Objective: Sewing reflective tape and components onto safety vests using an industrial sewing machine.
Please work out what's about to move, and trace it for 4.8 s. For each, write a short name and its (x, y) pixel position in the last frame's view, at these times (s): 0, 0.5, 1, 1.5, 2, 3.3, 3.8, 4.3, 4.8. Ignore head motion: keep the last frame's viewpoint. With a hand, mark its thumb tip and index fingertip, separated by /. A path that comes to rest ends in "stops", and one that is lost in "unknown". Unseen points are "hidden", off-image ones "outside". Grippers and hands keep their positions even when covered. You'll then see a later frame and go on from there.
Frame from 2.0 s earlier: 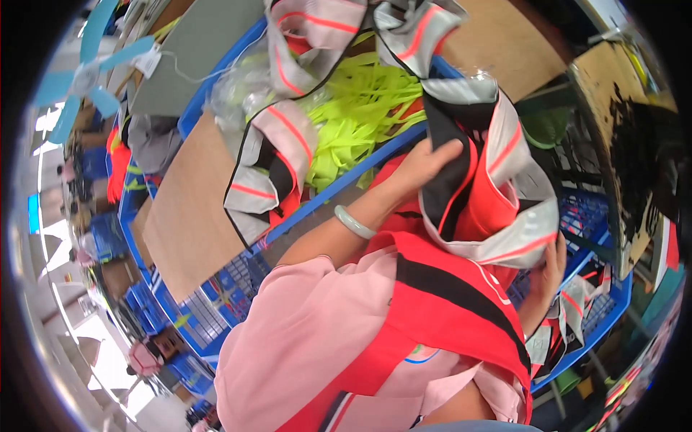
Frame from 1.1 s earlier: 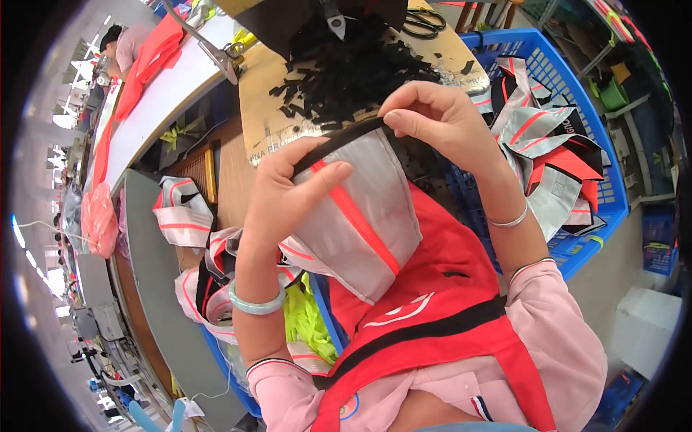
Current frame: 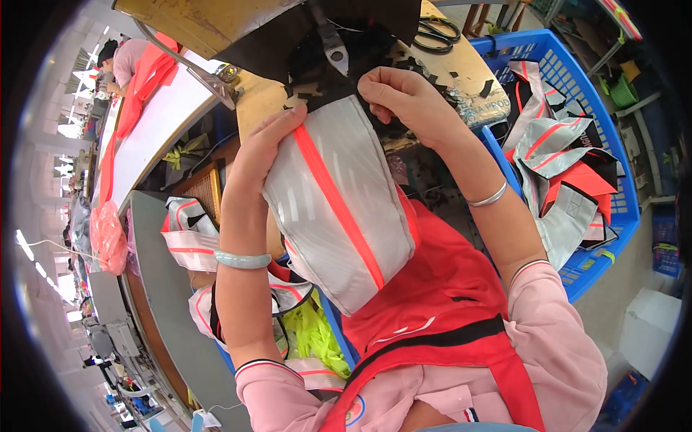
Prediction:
silver vest panel with orange stripe: (337, 205) (338, 196) (340, 205) (409, 200) (454, 286) (445, 198) (443, 180) (444, 169) (548, 158)
silver vest panel with box stitching: hidden hidden hidden hidden hidden (340, 159) (335, 145) (333, 138) (489, 208)
left hand: (296, 105)/(308, 118) (288, 94)/(305, 107) (286, 116)/(301, 122) (377, 181)/(375, 184) (386, 258)/(391, 238) (335, 99)/(337, 107) (324, 87)/(328, 96) (318, 82)/(319, 84) (440, 162)/(432, 163)
right hand: (359, 86)/(361, 99) (355, 74)/(358, 85) (402, 56)/(393, 62) (368, 241)/(368, 225) (413, 261)/(418, 244) (380, 96)/(379, 89) (367, 84)/(368, 81) (375, 64)/(375, 62) (410, 225)/(391, 208)

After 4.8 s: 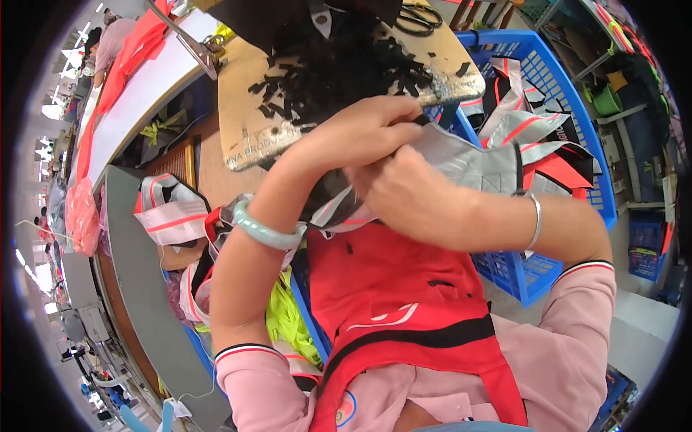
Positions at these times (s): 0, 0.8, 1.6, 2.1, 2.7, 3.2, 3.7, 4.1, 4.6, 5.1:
silver vest panel with box stitching: (465, 167) (472, 232) (412, 143) (409, 132) (449, 147) (549, 209) hidden hidden hidden hidden
curved silver vest panel with orange stripe: hidden (332, 237) (298, 162) (292, 152) (304, 162) (458, 174) (441, 202) (436, 199) (455, 215) (448, 227)
chain of linked reflective vest panels: (189, 254) (189, 254) (189, 254) (189, 254) (189, 254) (189, 254) (189, 254) (189, 254) (201, 310) (148, 342)
left hand: (417, 126)/(410, 130) (338, 148)/(321, 139) (307, 70)/(300, 68) (305, 60)/(301, 63) (254, 84)/(255, 85) (386, 166)/(375, 157) (381, 209)/(393, 200) (291, 299)/(260, 289) (257, 276)/(228, 281) (160, 343)/(157, 343)
right hand: (385, 188)/(366, 170) (412, 141)/(421, 103) (357, 64)/(366, 51) (354, 57)/(362, 45) (451, 50)/(460, 47) (384, 248)/(375, 232) (389, 263)/(393, 254) (399, 257)/(415, 245) (423, 259)/(437, 243) (470, 231)/(484, 213)

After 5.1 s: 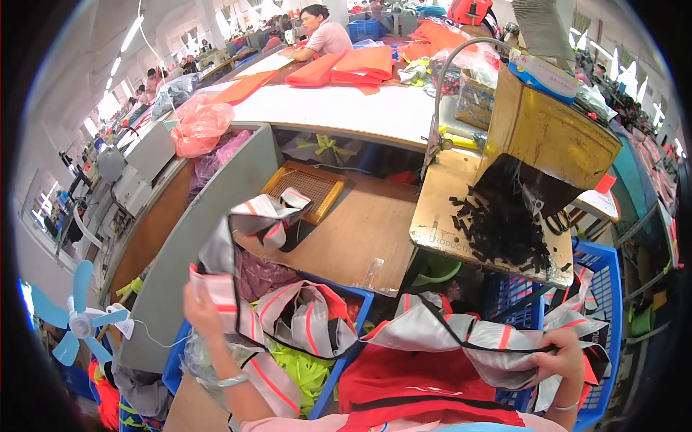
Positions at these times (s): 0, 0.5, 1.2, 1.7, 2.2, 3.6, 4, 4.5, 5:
curved silver vest panel with orange stripe: (519, 354) (538, 354) (529, 353) (533, 313) (523, 296) hidden hidden hidden hidden
silver vest panel with black trim: hidden hidden (468, 329) (484, 291) (470, 265) (531, 320) (511, 361) (547, 327) (539, 300)
silver vest panel with orange backing: hidden hidden hidden hidden hidden hidden (482, 303) (499, 312) (480, 275)
chain of linked reflective vest panels: (227, 281) (290, 269) (307, 260) stops
left hand: (200, 284)/(193, 280) (291, 254)/(276, 235) (510, 328)/(520, 317) (518, 269)/(514, 262) (514, 230)/(503, 229) (526, 289)/(520, 282) (487, 336)/(492, 318) (524, 294)/(521, 283) (516, 246)/(508, 243)
right hand: (532, 359)/(543, 352) (565, 362)/(575, 358) (529, 331)/(535, 321) (542, 277)/(544, 267) (531, 246)/(529, 242) (489, 335)/(489, 315) (497, 338)/(502, 330) (549, 306)/(554, 294) (539, 253)/(536, 249)

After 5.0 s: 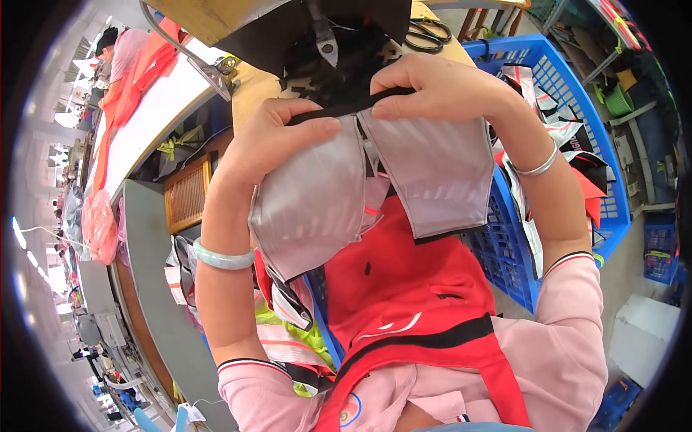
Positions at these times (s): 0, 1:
silver vest panel with black trim: (435, 173) (419, 124)
silver vest panel with orange backing: (311, 200) (304, 158)
left hand: (337, 128)/(332, 126) (318, 71)/(321, 76)
right hand: (383, 111)/(388, 101) (356, 66)/(361, 60)

